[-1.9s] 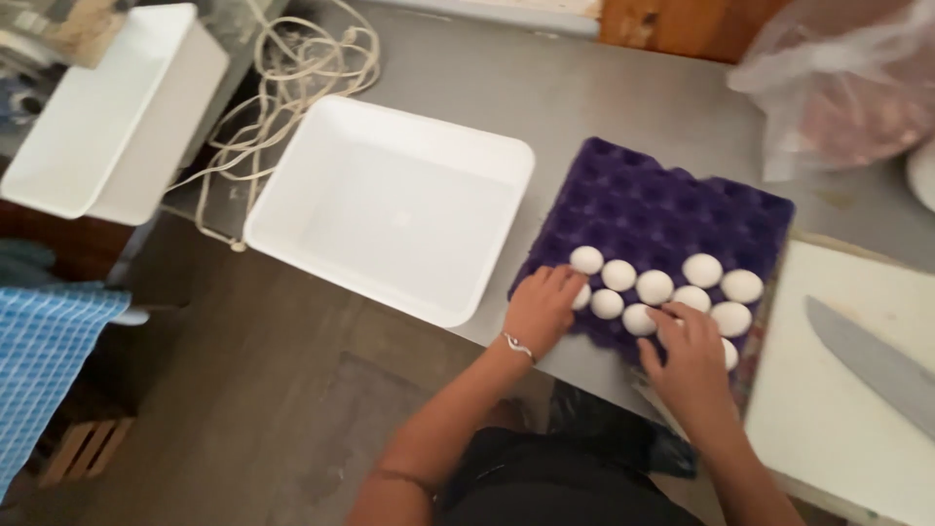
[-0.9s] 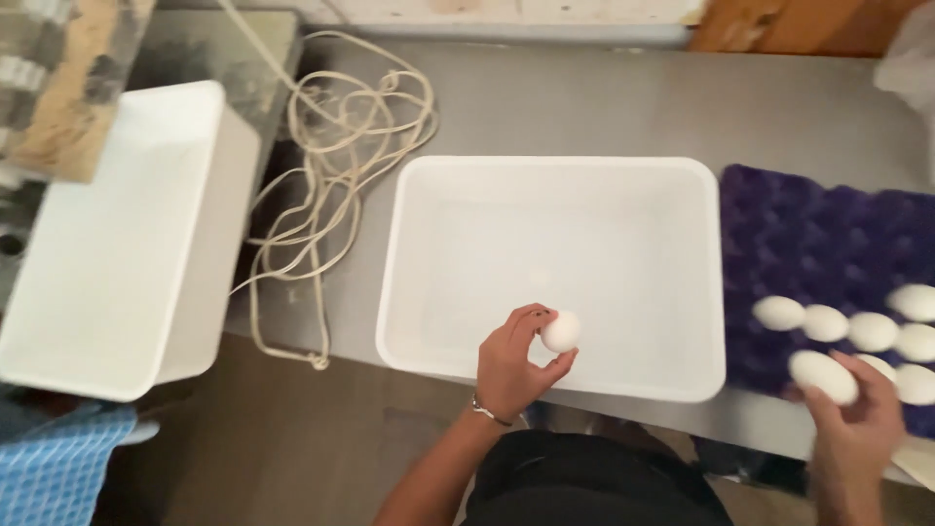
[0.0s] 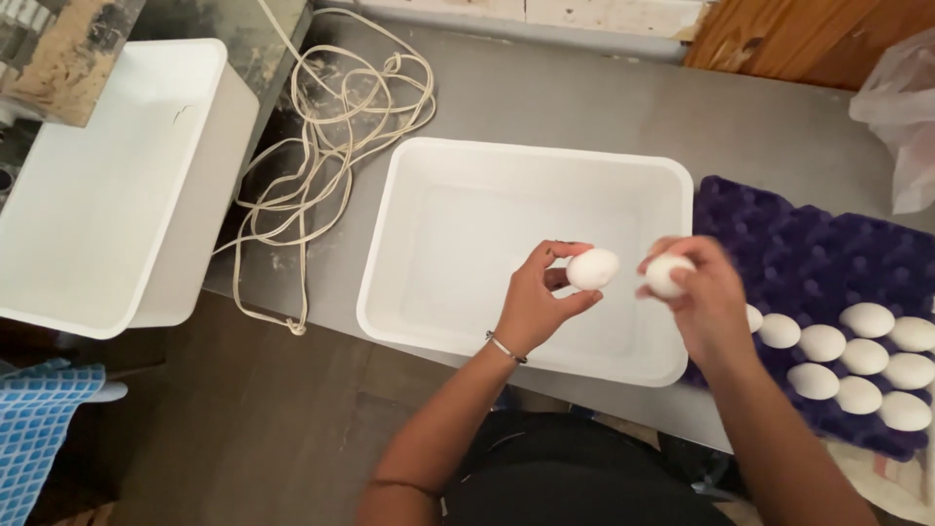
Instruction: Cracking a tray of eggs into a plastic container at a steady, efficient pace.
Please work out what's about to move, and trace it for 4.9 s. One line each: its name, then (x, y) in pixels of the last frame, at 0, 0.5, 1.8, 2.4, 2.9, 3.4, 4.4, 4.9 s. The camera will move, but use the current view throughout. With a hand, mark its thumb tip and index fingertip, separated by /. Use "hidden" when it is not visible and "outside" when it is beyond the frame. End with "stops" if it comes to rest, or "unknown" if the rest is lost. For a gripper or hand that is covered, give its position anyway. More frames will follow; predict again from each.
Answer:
white egg: (592, 269) (603, 269) (609, 269) (609, 302) (786, 522) hidden hidden hidden
white egg: (669, 275) (639, 290) hidden (627, 341) outside hidden hidden hidden
bin with black trash bag: (701, 465) (701, 465) (701, 465) (701, 465) (701, 465) (714, 456) (679, 467) (683, 440)
left hand: (603, 297)/(582, 252) (602, 291)/(597, 249) (560, 262)/(572, 253) (603, 330)/(617, 277) (650, 362)/(664, 322) (658, 491)/(663, 478) (665, 469)/(658, 456) (658, 457)/(665, 444)
right hand: (668, 267)/(669, 256) (607, 289)/(619, 257) (621, 285)/(598, 271) (611, 321)/(615, 294) outside/(799, 522) (736, 417)/(727, 428) (734, 430)/(718, 428) (761, 446)/(749, 433)

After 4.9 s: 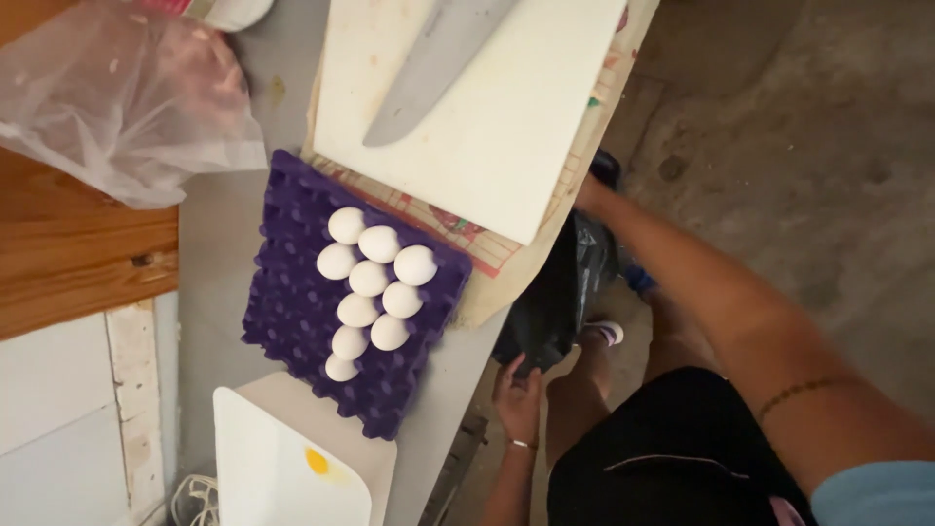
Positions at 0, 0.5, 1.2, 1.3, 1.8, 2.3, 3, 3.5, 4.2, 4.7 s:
white egg: hidden (586, 251) (502, 338) (479, 338) (401, 431) outside outside outside outside outside
white egg: (342, 367) (342, 367) (342, 367) (331, 353) (278, 477) outside outside outside hidden hidden
bin with black trash bag: (558, 285) (566, 285) (554, 330) stops
left hand: (535, 368)/(523, 356) (522, 361)/(514, 374) (375, 396)/(334, 371) (356, 372)/(330, 340) (301, 482)/(266, 471) outside outside outside outside outside
right hand: (552, 240)/(551, 228) (564, 240)/(567, 239) (489, 311)/(484, 322) (489, 337)/(470, 316) (420, 445)/(395, 404) outside outside/(259, 500) outside outside outside

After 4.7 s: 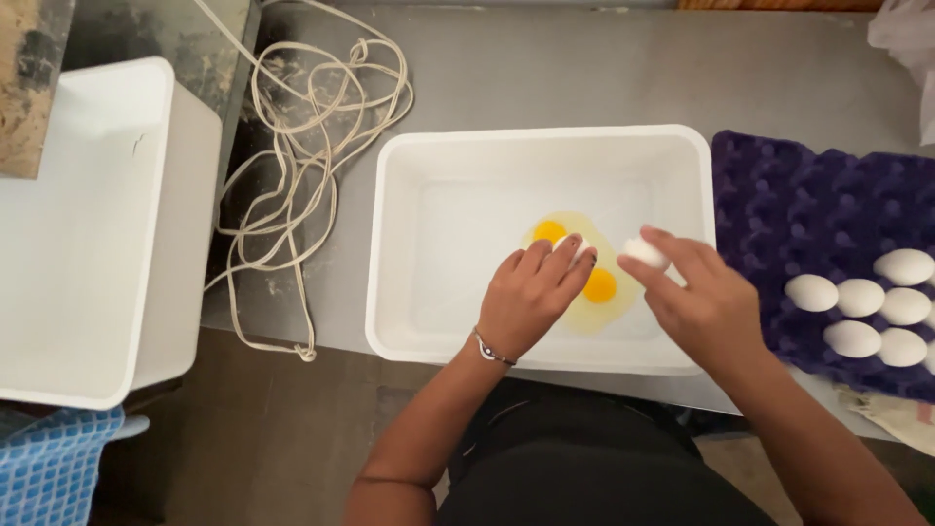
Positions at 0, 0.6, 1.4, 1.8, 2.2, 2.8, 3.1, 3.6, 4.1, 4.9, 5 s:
white egg: (644, 254) (624, 268) (765, 284) stops
white egg: hidden (571, 278) (565, 277) (584, 273) (589, 279) (599, 283) (599, 282) (604, 280) (622, 264) (661, 268) (658, 276)
white egg: (811, 292) (811, 292) (795, 291) (795, 277) (627, 290) (645, 303) (638, 305) (644, 301) (663, 301) (696, 303) (691, 300)
left hand: (570, 253)/(586, 253) (614, 276)/(597, 243) (559, 296)/(564, 238) (593, 298)/(575, 258) (611, 309)/(580, 265) (610, 314)/(591, 267) (601, 302)/(590, 275) (598, 300)/(596, 275) (578, 285)/(598, 280) (561, 270)/(591, 264) (586, 284)/(602, 264)
right hand: (656, 263)/(627, 260) (626, 298)/(647, 266) (784, 318)/(791, 269) (777, 295)/(821, 265) (613, 307)/(658, 292) (607, 303)/(616, 263) (601, 302)/(616, 269) (607, 294)/(614, 264) (643, 280)/(621, 268) (666, 281)/(668, 261) (655, 298)/(665, 265)

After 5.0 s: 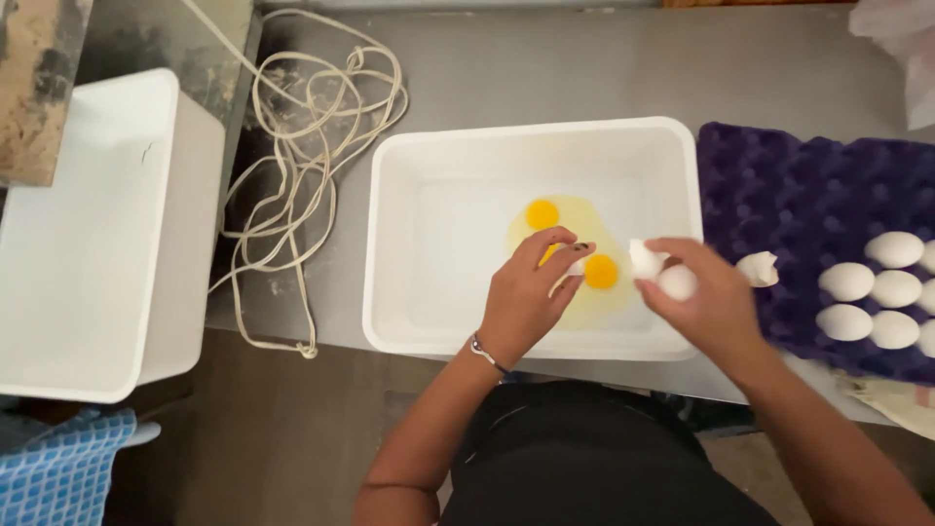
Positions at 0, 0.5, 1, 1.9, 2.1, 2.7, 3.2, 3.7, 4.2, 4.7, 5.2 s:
white egg: (644, 260) (714, 265) (754, 266) stops
white egg: (676, 282) (730, 308) (700, 308) (646, 306) (646, 270) (627, 258) (604, 271) (599, 270) (637, 248) (644, 242) (619, 269)
white egg: (844, 321) (844, 321) (842, 322) (609, 268) (574, 260) (576, 261) (563, 285) (568, 288) (567, 285) stops
left hand: (573, 269)/(588, 248) (651, 324)/(643, 259) (608, 300)/(603, 255) (596, 284)/(593, 245) (567, 274)/(559, 239) (576, 275)/(569, 241) (604, 293)/(586, 257) (588, 284)/(579, 253) (565, 253)/(583, 250) (569, 250)/(580, 252) (591, 285)/(584, 242)
right hand: (643, 283)/(652, 250) (712, 289)/(751, 264) (833, 333)/(859, 306) (644, 281)/(630, 253) (656, 302)/(646, 249) (610, 282)/(648, 249) (604, 297)/(614, 247) (593, 288)/(604, 257) (661, 259)/(622, 254) (664, 255)/(629, 247) (629, 298)/(651, 260)

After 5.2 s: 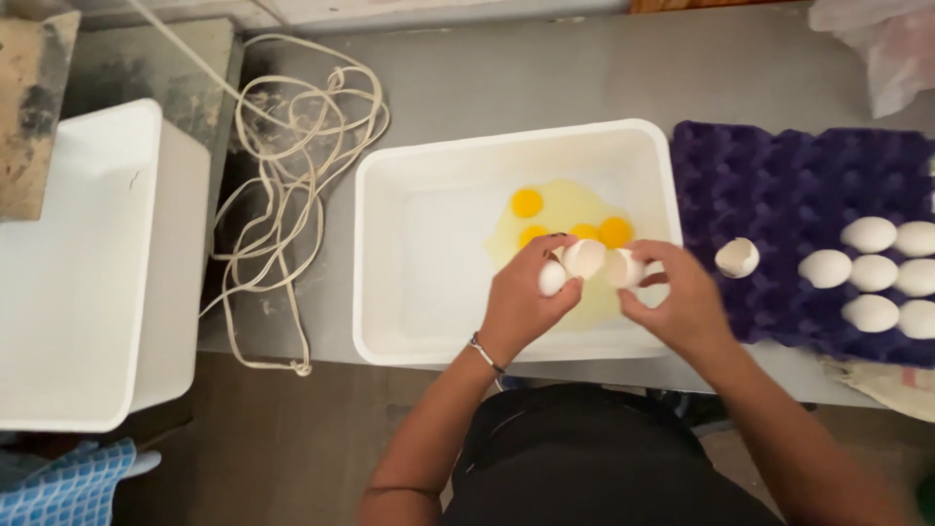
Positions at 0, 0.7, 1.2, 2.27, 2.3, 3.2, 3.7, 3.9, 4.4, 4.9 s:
white egg: (606, 264) (740, 304) stops
white egg: (552, 278) (571, 272) (558, 261) (574, 267) (574, 267) (576, 268) (575, 271) (573, 271) (625, 231) (637, 243)
white egg: (825, 269) (825, 269) (830, 250) (617, 283) (618, 283) (614, 286) (616, 289) (622, 292) (641, 284) (659, 277)
left hand: (578, 282)/(569, 240) (567, 297)/(572, 238) (572, 282)/(551, 244) (580, 293)/(561, 257) (579, 292)/(561, 258) (570, 285)/(562, 264) (571, 288)/(562, 267) (555, 279)/(553, 259) (550, 261)/(557, 260) (519, 252)/(545, 238)
right hand: (617, 292)/(636, 254) (755, 310)/(782, 272) (805, 264)/(861, 238) (583, 285)/(590, 247) (584, 286)/(592, 248) (579, 284)/(585, 252) (578, 284)/(585, 256) (592, 282)/(587, 262) (626, 247)/(616, 239) (635, 257)/(630, 240)

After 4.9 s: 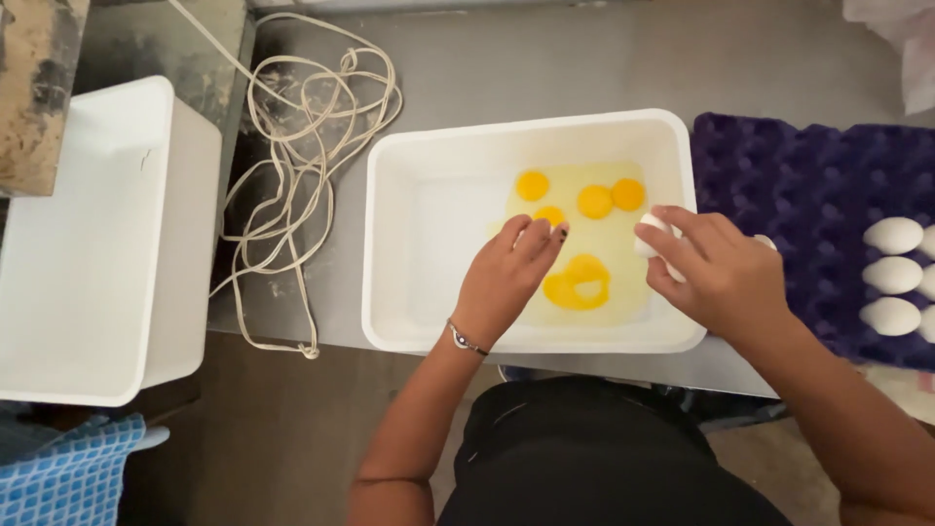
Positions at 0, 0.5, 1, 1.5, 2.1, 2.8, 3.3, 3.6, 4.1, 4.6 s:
white egg: (653, 234) (683, 280) (758, 300) stops
white egg: (675, 269) (723, 309) (915, 374) (893, 340) (869, 302) (682, 256) (617, 250) (622, 244) (601, 255) (599, 256)
white egg: (890, 316) (890, 316) (890, 316) (879, 316) (836, 272) (620, 242) (583, 247) (556, 263) (561, 274) (568, 283)
left hand: (531, 240)/(559, 226) (679, 309)/(684, 254) (741, 296)/(761, 286) (730, 284)/(742, 254) (667, 299)/(672, 276) (621, 270)/(602, 224) (596, 270)/(572, 228) (568, 261)/(566, 236) (602, 278)/(580, 243) (584, 275)/(573, 246)
right hand: (650, 248)/(646, 230) (667, 309)/(706, 280) (877, 353)/(918, 333) (858, 321)/(890, 320) (839, 280)/(875, 265) (692, 279)/(684, 230) (593, 266)/(622, 245) (643, 233)/(631, 211) (605, 278)/(614, 230) (601, 275)/(607, 239)

